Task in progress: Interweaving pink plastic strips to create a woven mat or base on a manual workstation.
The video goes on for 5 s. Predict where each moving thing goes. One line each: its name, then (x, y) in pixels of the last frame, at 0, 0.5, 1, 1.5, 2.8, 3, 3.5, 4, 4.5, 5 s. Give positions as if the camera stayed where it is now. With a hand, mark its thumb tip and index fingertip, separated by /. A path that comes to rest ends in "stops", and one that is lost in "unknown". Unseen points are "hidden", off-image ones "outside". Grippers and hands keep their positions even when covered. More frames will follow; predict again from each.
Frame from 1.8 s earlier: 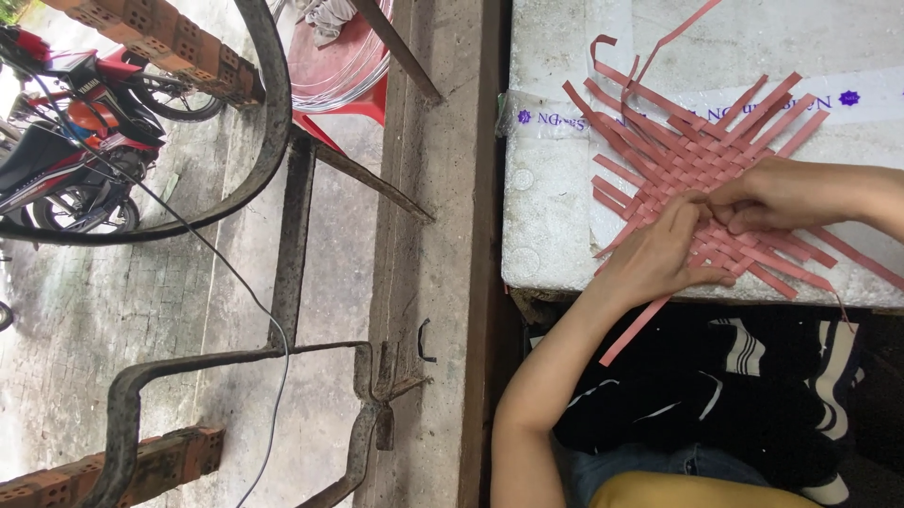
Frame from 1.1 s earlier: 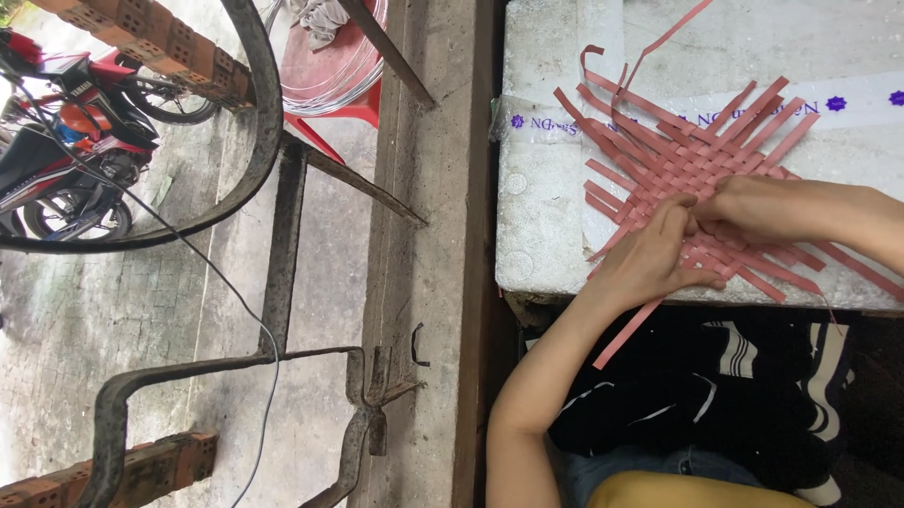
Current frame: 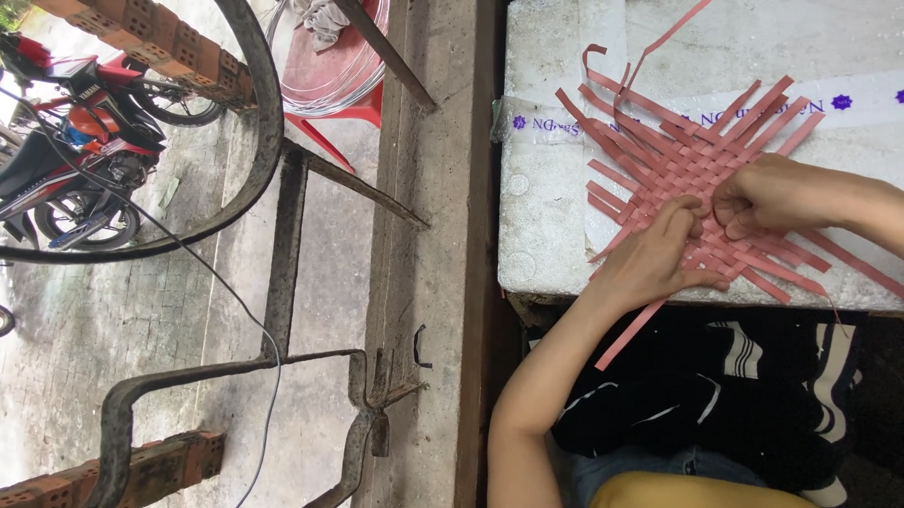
left hand: (724, 291)/(705, 216) (727, 292)/(702, 230) (723, 291)/(698, 236) (726, 289)/(700, 238) (729, 288)/(700, 241) (728, 288)/(698, 237) (727, 287)/(697, 238) (726, 287)/(698, 234) stops
right hand: (734, 231)/(739, 233) (749, 225)/(740, 240) (736, 227)/(731, 237) (723, 233)/(742, 246) (750, 213)/(750, 225) (746, 210)/(735, 227) (728, 226)/(736, 222) (738, 203)/(733, 220) (735, 212)/(729, 235) (724, 238)/(736, 233)

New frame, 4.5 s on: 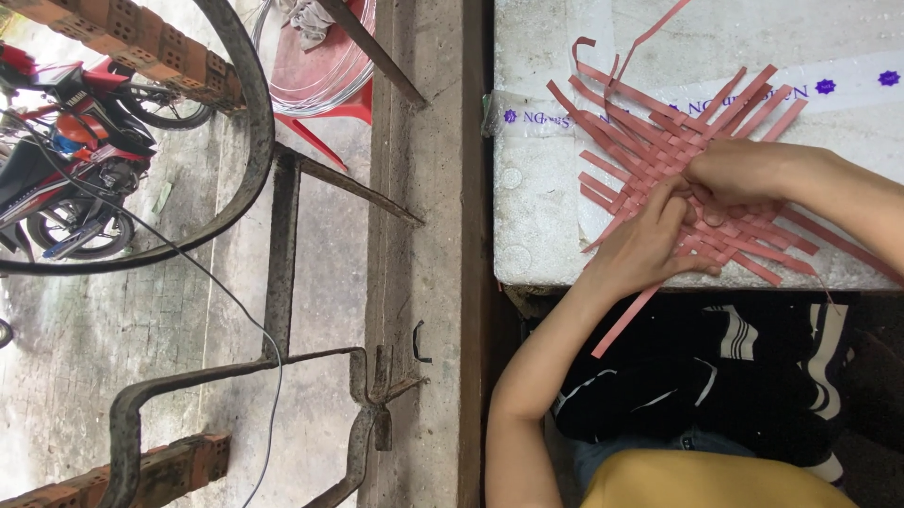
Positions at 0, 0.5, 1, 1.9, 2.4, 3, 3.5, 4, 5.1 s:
right hand: (724, 197)/(718, 221) (714, 224)/(725, 218) (729, 198)/(723, 214) (703, 235)/(700, 228) (738, 220)/(723, 211) (722, 228)/(706, 222) (715, 225)/(706, 227) (710, 224)/(705, 228) (771, 130)/(784, 110)

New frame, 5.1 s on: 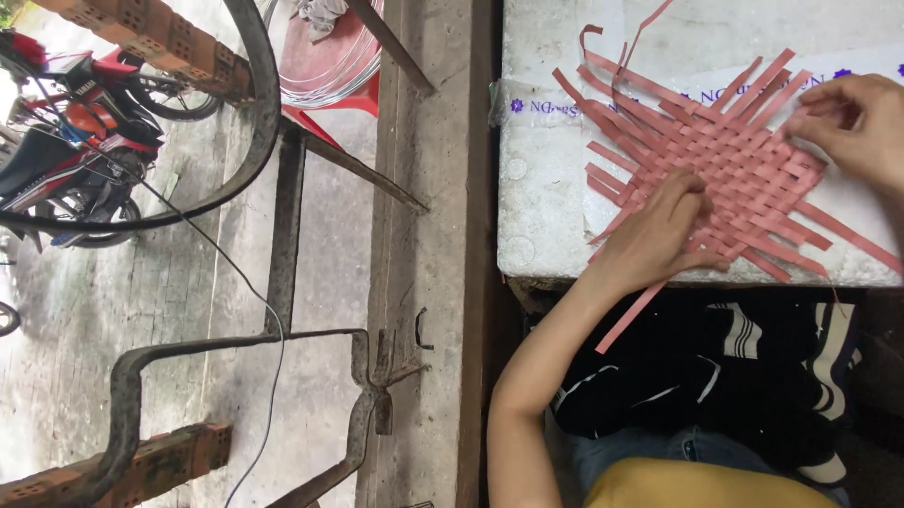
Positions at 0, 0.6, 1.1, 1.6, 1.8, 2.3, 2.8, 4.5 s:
pink woven plastic strip mat: (710, 175) (711, 174) (748, 145) (801, 51) (738, 60) (722, 69) (740, 68) (747, 15)
left hand: (728, 271)/(704, 220) (726, 266)/(711, 201) (747, 252)/(728, 177) (698, 223)/(681, 146) (679, 175)/(693, 130) (680, 148)/(684, 123) (695, 151)/(706, 128) (652, 172)/(711, 107)
right hand: (788, 122)/(801, 101) (775, 153)/(785, 114) (829, 116)/(827, 117) (883, 78)/(901, 33) (814, 91)/(858, 51) (850, 71)/(830, 79) (847, 73)/(870, 75) (790, 84)/(782, 81)

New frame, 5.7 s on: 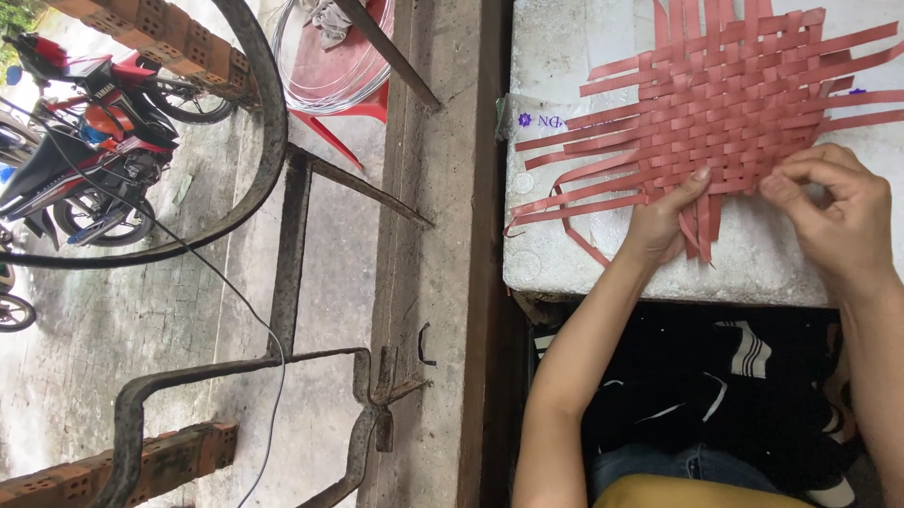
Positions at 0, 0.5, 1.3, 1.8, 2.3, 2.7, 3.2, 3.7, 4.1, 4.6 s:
left hand: (707, 175)/(714, 166) (708, 171)/(724, 149) (711, 173)/(730, 155) (715, 177)/(722, 161) (713, 175)/(722, 165) (707, 171)/(719, 158) (693, 170)/(702, 157) (697, 164)/(714, 151) stops
right hand: (763, 180)/(769, 178) (752, 172)/(753, 178) (748, 174)/(747, 188) (751, 174)/(746, 183) (756, 173)/(756, 178) (757, 153)/(761, 176) (741, 176)/(758, 173) (743, 159)/(790, 175) (747, 172)/(770, 179) (798, 188)/(864, 162)

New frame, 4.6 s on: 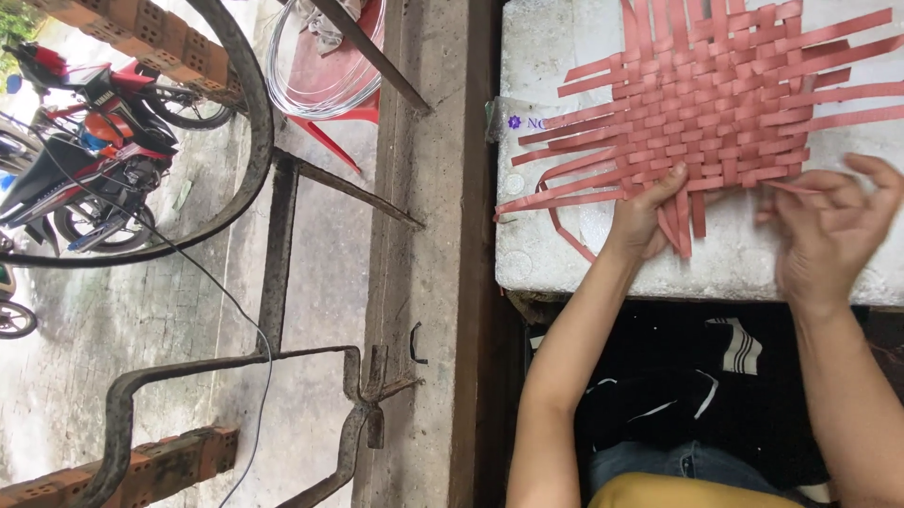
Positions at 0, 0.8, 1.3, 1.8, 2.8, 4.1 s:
pink woven plastic strip mat: (712, 102) (718, 105) (721, 103) (720, 106) (713, 107) (735, 168)
left hand: (685, 171)/(699, 158) (694, 174)/(726, 173) (699, 172)/(742, 179) (699, 173)/(735, 192) (697, 177)/(711, 192) (766, 335)/(778, 301)
right hand: (782, 189)/(845, 163) (807, 172)/(798, 187) (800, 165)/(804, 188) (793, 158)/(799, 183) (788, 158)/(782, 177) (828, 183)/(845, 203)

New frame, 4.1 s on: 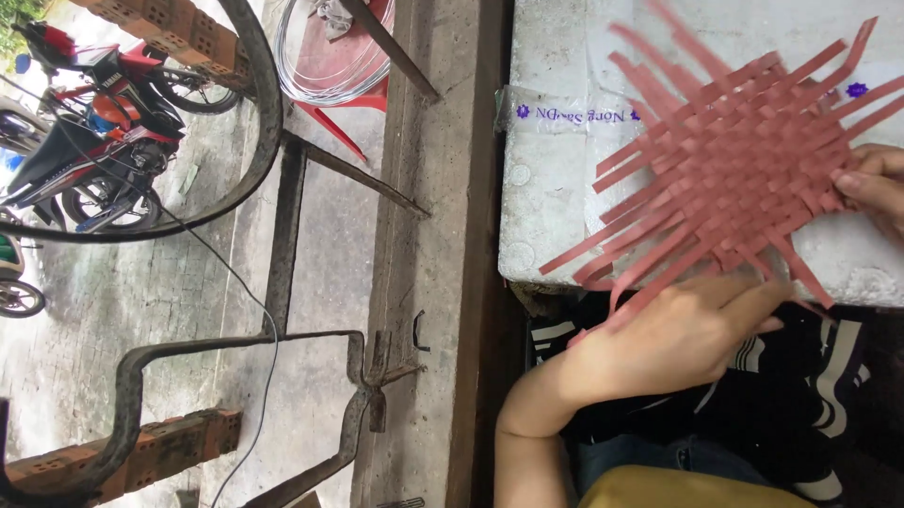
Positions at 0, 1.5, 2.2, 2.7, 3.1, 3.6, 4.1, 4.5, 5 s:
pink woven plastic strip mat: (746, 162) (722, 206) stops
left hand: (773, 331)/(787, 297) (797, 158)/(793, 163) (801, 157)/(797, 160) (773, 169)/(800, 163) (780, 170)/(801, 163) (772, 174)/(800, 162) (769, 171)/(797, 163) (776, 173)/(809, 163) (772, 176)/(808, 165)
right hand: (841, 178)/(858, 199) (788, 188)/(826, 203) (809, 184)/(817, 200) (806, 191)/(829, 208) (800, 192)/(838, 204) (795, 192)/(835, 206) (794, 187)/(836, 205) (801, 185)/(844, 205) (809, 191)/(843, 207)

